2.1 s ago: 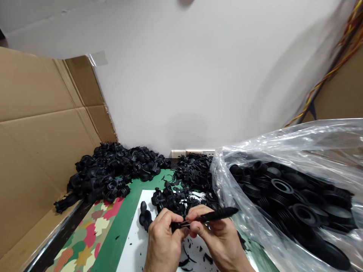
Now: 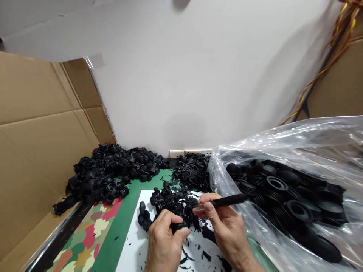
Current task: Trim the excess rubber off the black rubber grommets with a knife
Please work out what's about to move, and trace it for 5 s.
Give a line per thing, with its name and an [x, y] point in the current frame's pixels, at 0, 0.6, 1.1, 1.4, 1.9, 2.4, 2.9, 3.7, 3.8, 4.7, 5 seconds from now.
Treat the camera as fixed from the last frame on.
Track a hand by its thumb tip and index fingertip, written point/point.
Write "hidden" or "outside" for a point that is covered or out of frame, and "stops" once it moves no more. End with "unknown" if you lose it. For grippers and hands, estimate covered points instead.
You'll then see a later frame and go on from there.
black-handled trimming knife: [222, 202] [214, 203] [195, 211] [201, 204] [198, 205] [200, 202] [211, 200] [216, 201] [223, 203] [212, 216] [213, 216]
black ribbed rubber grommet: [177, 227] [179, 217] [180, 216] [183, 215] [181, 215] [177, 219] [177, 220] [176, 219] [176, 219] stops
left hand: [181, 226]/[181, 226] [183, 222]/[177, 212] [186, 222]/[178, 211] [184, 219]/[178, 210] [182, 218]/[180, 212] [181, 218]/[179, 219] [179, 219]/[178, 219] [177, 217]/[177, 218] [177, 217]/[177, 218] [179, 219]/[181, 221] [179, 220]/[181, 221]
right hand: [206, 200]/[201, 204] [200, 204]/[195, 209] [183, 211]/[189, 223] [190, 205]/[194, 217] [188, 207]/[193, 220] [189, 203]/[190, 211] [200, 199]/[197, 204] [198, 199]/[200, 207] [197, 203]/[197, 202] [192, 219]/[191, 217] [191, 218]/[190, 218]

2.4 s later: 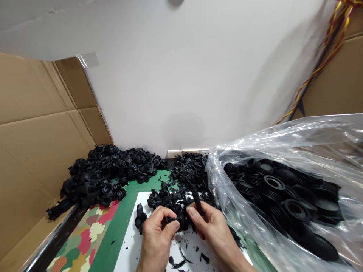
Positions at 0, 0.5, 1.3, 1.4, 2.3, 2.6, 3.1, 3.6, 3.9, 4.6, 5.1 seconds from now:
black-handled trimming knife: [198, 204] [209, 201] [213, 203] [220, 205] [210, 218] [211, 218] [224, 201] [209, 214] [210, 217] [186, 210] [195, 200]
left hand: [179, 221]/[176, 222] [176, 222]/[176, 221] [174, 220]/[174, 221] [174, 220]/[175, 221] [177, 222]/[179, 224] [176, 222]/[178, 223] [178, 226]/[179, 224] [178, 224]/[179, 225] [178, 224]/[179, 224] [178, 221]/[175, 214] [180, 218]/[174, 208]
right hand: [187, 206]/[188, 213] [197, 202]/[194, 206] [196, 202]/[197, 208] [195, 206]/[195, 204] [189, 222]/[189, 220] [189, 220]/[188, 221] [204, 200]/[204, 200] [191, 219]/[190, 220] [191, 218]/[190, 221] [178, 215]/[185, 224] [185, 209]/[190, 219]

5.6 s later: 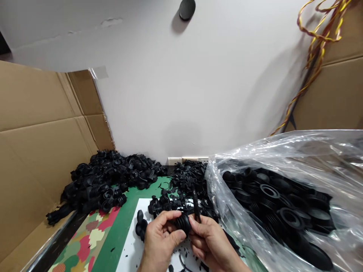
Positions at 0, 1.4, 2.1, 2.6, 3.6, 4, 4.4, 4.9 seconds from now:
black-handled trimming knife: [197, 209] [213, 223] [210, 225] [228, 218] [213, 215] [195, 216] [195, 209] [198, 208]
black ribbed rubber grommet: [182, 224] [171, 229] [171, 231] [175, 229] [176, 226] [177, 222] [180, 223] [182, 222]
left hand: [185, 232]/[181, 215] [175, 228]/[175, 226] [173, 230]/[177, 229] [177, 232]/[178, 226] [180, 229]/[177, 221] [176, 217]/[174, 216] [179, 220]/[175, 211] [184, 232]/[179, 214]
right hand: [188, 214]/[192, 226] [189, 227]/[189, 225] [187, 227]/[188, 226] [201, 214]/[201, 216] [194, 218]/[193, 225] [184, 220]/[183, 222] [185, 216]/[188, 229] [189, 213]/[194, 227]

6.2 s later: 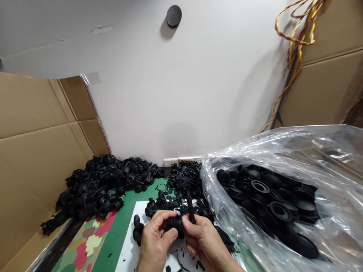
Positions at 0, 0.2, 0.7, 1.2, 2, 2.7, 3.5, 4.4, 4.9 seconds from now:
black-handled trimming knife: [191, 208] [190, 209] [189, 211] [206, 204] [204, 219] [218, 223] [204, 218] [204, 208] [180, 231]
black ribbed rubber grommet: [176, 225] [175, 227] [173, 228] [167, 229] [168, 230] [169, 232] [170, 231] [156, 221] [172, 236]
left hand: [177, 228]/[176, 215] [177, 226]/[175, 220] [176, 227]/[177, 220] [172, 224]/[174, 225] [171, 227]/[175, 228] [174, 229]/[177, 230] [173, 226]/[175, 228] [155, 206]/[160, 209] [167, 219]/[173, 236]
right hand: [182, 215]/[188, 227] [180, 215]/[187, 228] [180, 217]/[183, 229] [196, 204]/[188, 206] [185, 224]/[183, 223] [194, 216]/[191, 218] [185, 221]/[184, 222] [191, 214]/[189, 225] [173, 225]/[173, 233]

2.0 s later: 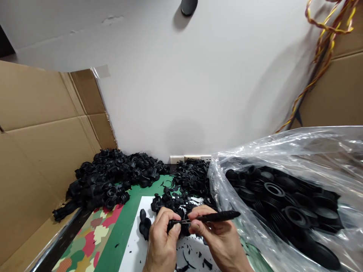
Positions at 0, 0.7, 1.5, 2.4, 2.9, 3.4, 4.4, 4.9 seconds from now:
black-handled trimming knife: [212, 217] [228, 222] [213, 216] [214, 206] [187, 226] [283, 165] [194, 203] [195, 201]
black ribbed rubber grommet: [174, 225] [176, 227] [177, 226] [163, 215] [179, 231] hidden hidden hidden
clump of black rubber scraps: [172, 204] [172, 204] [172, 204] [172, 204] [172, 204] [172, 204] [175, 214] [176, 200]
left hand: [177, 222]/[181, 223] [181, 225]/[183, 226] [179, 221]/[182, 223] [162, 201]/[166, 204] [174, 215]/[180, 231] [154, 203]/[160, 199] [164, 191]/[167, 185] [160, 182]/[159, 185]
right hand: [192, 220]/[190, 219] [203, 213]/[199, 215] [193, 218]/[191, 219] [201, 211]/[197, 222] [181, 221]/[180, 228] [273, 169]/[276, 178] [195, 206]/[190, 206] [195, 202]/[191, 206]

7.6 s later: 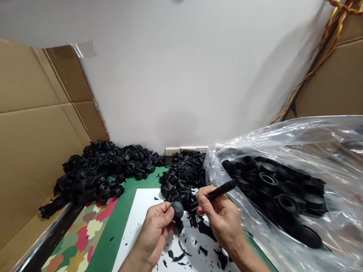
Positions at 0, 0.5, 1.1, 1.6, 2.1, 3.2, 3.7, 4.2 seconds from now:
black-handled trimming knife: [216, 193] [209, 194] [212, 192] [191, 199] [186, 199] [197, 201] [208, 196] [193, 207]
black ribbed rubber grommet: [177, 214] [179, 208] [180, 209] [179, 217] [182, 228] [186, 210] [184, 211] [180, 218]
left hand: [179, 205]/[179, 215] [181, 214]/[179, 218] [178, 216]/[178, 222] [183, 220]/[186, 223] [189, 231]/[181, 243] [180, 211]/[175, 206] [176, 211]/[175, 206] [173, 207]/[173, 208]
right hand: [199, 195]/[199, 197] [195, 194]/[194, 199] [195, 193]/[194, 198] [180, 209]/[184, 214] [185, 197]/[188, 204] [179, 202]/[178, 202] [191, 195]/[183, 196] [174, 214]/[175, 213]

